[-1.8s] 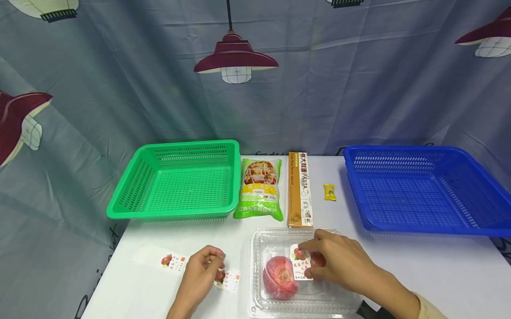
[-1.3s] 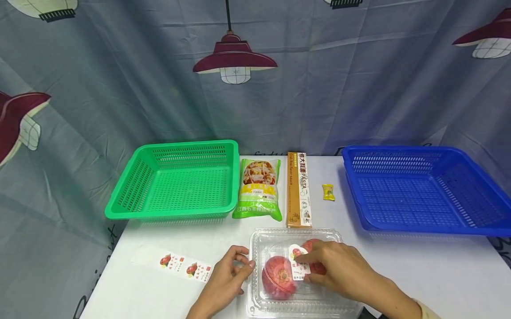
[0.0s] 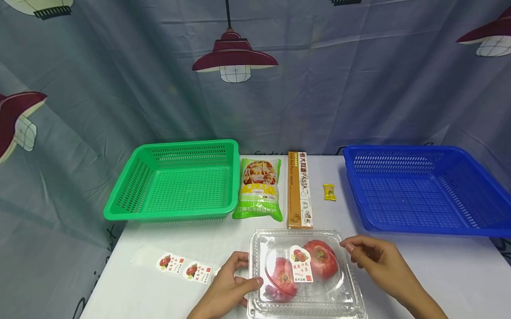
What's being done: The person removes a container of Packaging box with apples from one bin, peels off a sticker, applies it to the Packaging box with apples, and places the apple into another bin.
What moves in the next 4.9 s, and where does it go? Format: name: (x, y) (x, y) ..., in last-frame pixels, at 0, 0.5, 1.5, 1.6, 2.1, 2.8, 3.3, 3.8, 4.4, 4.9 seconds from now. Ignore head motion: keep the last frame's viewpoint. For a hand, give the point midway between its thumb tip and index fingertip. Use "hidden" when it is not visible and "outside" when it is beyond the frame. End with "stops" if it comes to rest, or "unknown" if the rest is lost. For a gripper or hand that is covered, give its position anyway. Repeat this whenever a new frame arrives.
clear plastic box of apples: (303, 273) (303, 273) (304, 272) (304, 272) (306, 272) (306, 271) (307, 264) (309, 250) (319, 224) (341, 204)
left hand: (261, 268) (261, 269) (263, 263) (263, 263) (267, 271) (268, 271) (268, 264) (269, 248) (277, 222) (299, 201)
right hand: (351, 249) (372, 247) (387, 240) (389, 239) (396, 239) (403, 237) stops

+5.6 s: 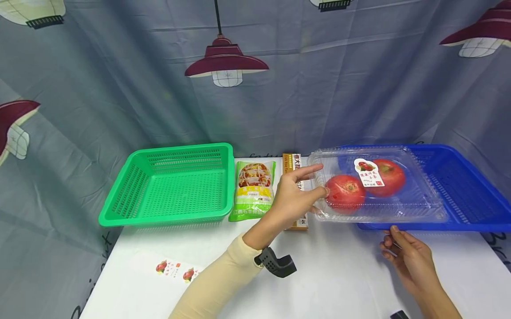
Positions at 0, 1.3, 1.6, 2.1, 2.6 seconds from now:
clear plastic box of apples: (374, 184) (407, 185) (411, 185) (410, 184) (402, 183)
left hand: (332, 179) (377, 175) (383, 176) stops

